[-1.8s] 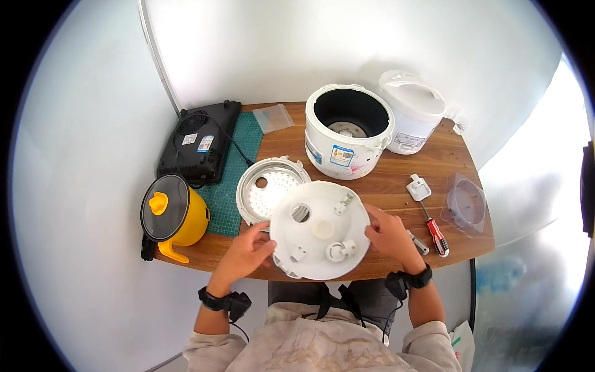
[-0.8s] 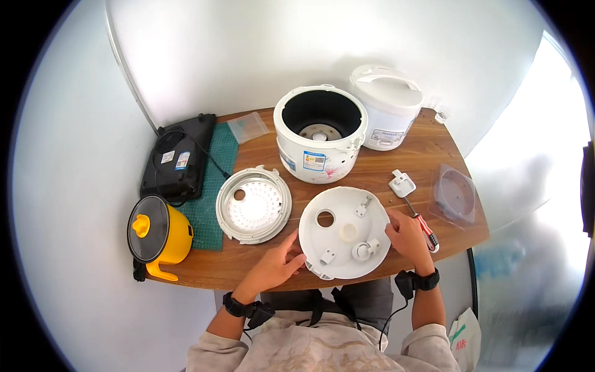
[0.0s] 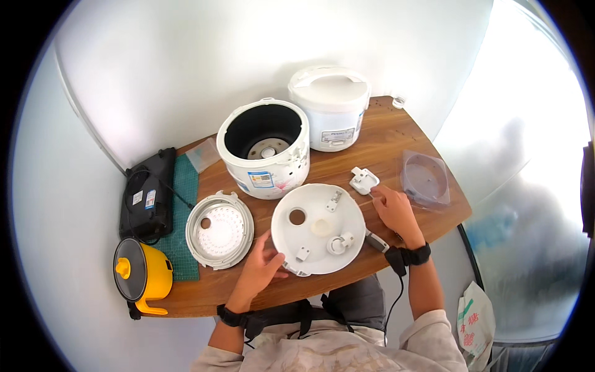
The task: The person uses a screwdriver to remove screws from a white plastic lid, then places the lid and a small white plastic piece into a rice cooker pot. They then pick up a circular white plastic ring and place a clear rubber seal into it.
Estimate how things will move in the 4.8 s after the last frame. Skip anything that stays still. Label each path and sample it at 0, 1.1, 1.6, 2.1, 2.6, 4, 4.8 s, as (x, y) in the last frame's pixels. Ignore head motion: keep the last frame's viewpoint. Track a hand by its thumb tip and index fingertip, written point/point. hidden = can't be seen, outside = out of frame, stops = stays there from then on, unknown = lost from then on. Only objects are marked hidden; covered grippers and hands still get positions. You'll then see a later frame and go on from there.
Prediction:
white plastic cooker lid: (318, 229) (326, 231) (333, 215) (343, 196) (344, 190) stops
white plastic ring: (219, 231) (219, 231) (219, 231) (219, 231) (219, 231) (233, 240) (235, 236)
round dimpled metal plate: (219, 231) (219, 231) (219, 231) (219, 231) (219, 231) (231, 242) (232, 240)
gray-handled screwdriver: (377, 242) (377, 242) (369, 251) (366, 243) stops
left hand: (282, 256)/(271, 231) (291, 261)/(277, 237) (298, 244)/(285, 226) (318, 222)/(303, 206) (312, 223)/(302, 209) (206, 249)/(194, 238) (208, 247)/(199, 239)
right hand: (375, 199)/(372, 194) (371, 175)/(372, 171) (371, 250)/(378, 240) (368, 253)/(378, 252) (369, 253)/(378, 252) (327, 267)/(335, 248) (275, 264)/(278, 228)

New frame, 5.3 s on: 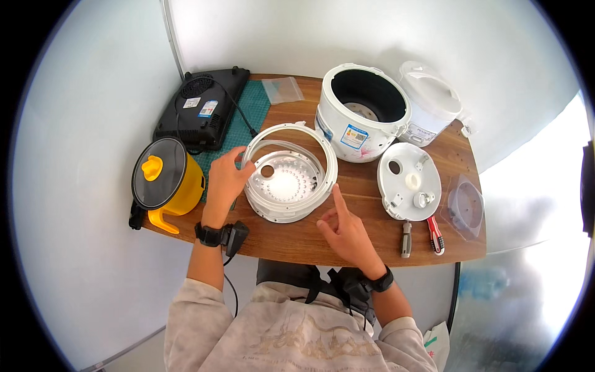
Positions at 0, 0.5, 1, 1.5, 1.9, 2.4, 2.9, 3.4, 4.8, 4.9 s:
white plastic ring: (289, 166) (281, 152) (245, 92) (224, 51) (226, 77) (250, 115) (252, 117) (261, 118) stops
clear rubber seal: (284, 174) (278, 167) (274, 139) (245, 102) (249, 106) (247, 117) (249, 117) (257, 122) stops
round dimpled metal plate: (284, 187) (284, 187) (284, 187) (284, 187) (284, 187) (284, 187) (287, 193) (328, 225) (339, 231) (339, 230)
left hand: (250, 163)/(245, 149) (248, 158)/(247, 151) (241, 117)/(246, 119) (224, 76)/(230, 82) (220, 102)/(224, 105) (223, 119)/(217, 119) (226, 126)/(216, 118) (268, 180)/(269, 172) (250, 141)/(251, 134) (249, 140)/(250, 135)
right hand: (320, 225)/(338, 184) (322, 234)/(333, 190) (323, 240)/(328, 206) (324, 240)/(327, 210) (324, 240)/(326, 211) (316, 241)/(310, 213) (305, 233)/(305, 214) (348, 257)/(351, 237) (358, 260)/(365, 240) (357, 260)/(363, 240)

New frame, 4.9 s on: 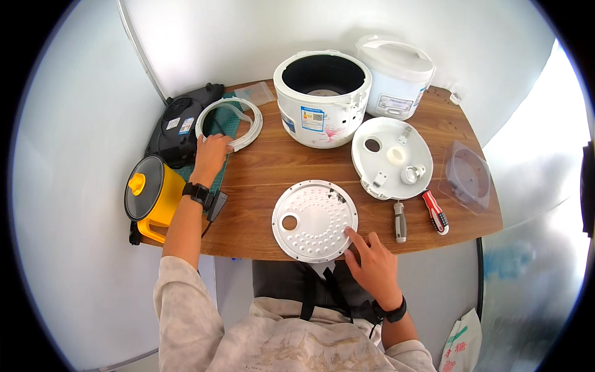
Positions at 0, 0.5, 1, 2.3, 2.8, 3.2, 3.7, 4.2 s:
white plastic ring: (229, 125) (214, 118) (218, 182) (320, 223) stops
clear rubber seal: (228, 126) (228, 126) (228, 126) (228, 126) (228, 126) (226, 129) (221, 107) (254, 132)
round dimpled metal plate: (314, 220) (313, 217) (288, 199) (258, 173) stops
left hand: (228, 148)/(229, 143) (212, 145)/(212, 138) (198, 236)/(199, 224) (286, 259)/(298, 253) (249, 180)/(249, 168) (226, 154)/(225, 150) (203, 100)/(202, 99) (199, 121)/(215, 116)
right hand: (348, 253)/(351, 229) (342, 253)/(340, 235) (317, 241)/(313, 219) (363, 251)/(366, 225) (364, 249)/(368, 222) stops

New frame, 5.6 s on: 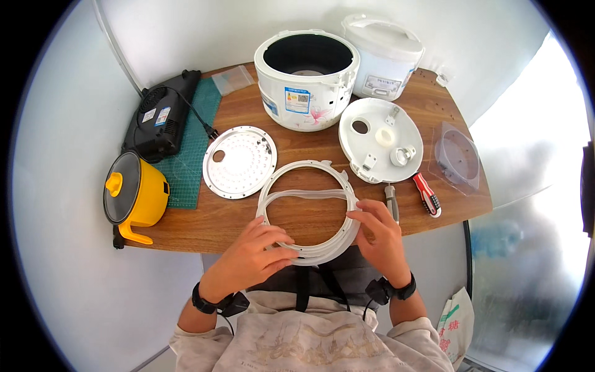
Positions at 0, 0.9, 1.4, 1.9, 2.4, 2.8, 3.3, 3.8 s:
clear rubber seal: (308, 226) (308, 229) (309, 213) (310, 219) (308, 202) (311, 190) (308, 193) (308, 198)
left hand: (286, 265)/(292, 256) (268, 224)/(266, 211) (270, 204)/(270, 193) (274, 207)/(269, 202) (274, 195)/(272, 189) (262, 180)/(257, 176) (265, 191)/(261, 186) (271, 195)/(268, 182)
right hand: (360, 227)/(350, 214) (344, 238)/(345, 229) (346, 214)/(350, 202) (345, 211)/(353, 208) (337, 198)/(341, 196) (357, 181)/(362, 175) (346, 189)/(349, 182) (344, 189)/(347, 182)

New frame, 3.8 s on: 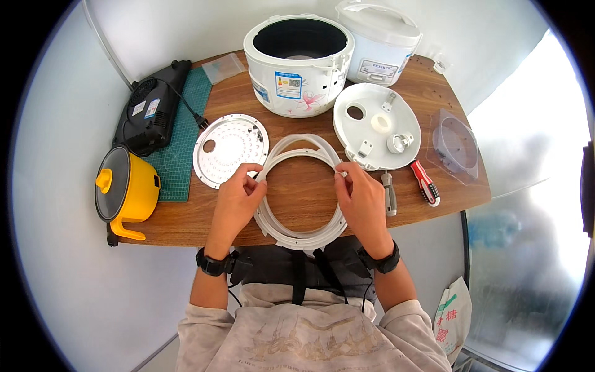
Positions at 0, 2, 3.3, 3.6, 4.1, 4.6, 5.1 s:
white plastic ring: (302, 199) (304, 216) stops
clear rubber seal: (301, 187) (304, 216) stops
left hand: (263, 184)/(260, 172) (276, 189)/(273, 185) (278, 184)/(272, 178) (279, 180)/(275, 178) (289, 175)/(286, 166) (288, 176)/(287, 168) (265, 203)/(257, 195)
right hand: (338, 177)/(341, 170) (329, 189)/(338, 190) (334, 181)/(341, 181) (333, 182)/(339, 182) (330, 181)/(336, 177) stops

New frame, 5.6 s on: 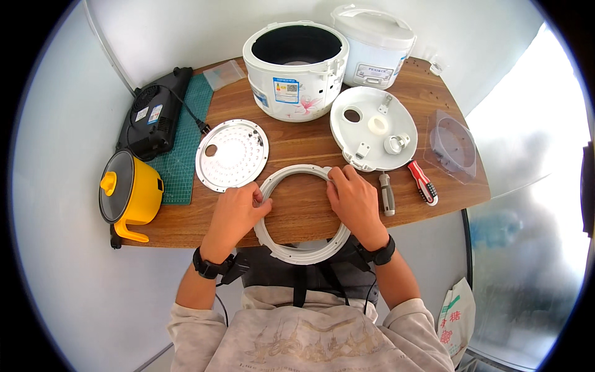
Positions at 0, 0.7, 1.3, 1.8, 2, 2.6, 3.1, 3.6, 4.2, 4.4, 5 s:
left hand: (268, 203)/(255, 203) (262, 184)/(255, 187) (266, 208)/(255, 200) (264, 201)/(255, 200) (266, 198)/(259, 195) (264, 189)/(254, 197) (270, 187)/(261, 184) (262, 194)/(258, 186) (261, 194)/(256, 189) (261, 189)/(256, 187) (262, 209)/(253, 209)
right hand: (331, 183)/(335, 180) (331, 185)/(333, 177) (342, 198)/(347, 198) (343, 199)/(350, 201) (342, 200)/(349, 201) (342, 200)/(349, 201) (342, 199)/(350, 202) (342, 199)/(350, 201) (343, 199)/(350, 201) (341, 200)/(348, 201) (301, 230)/(311, 225)

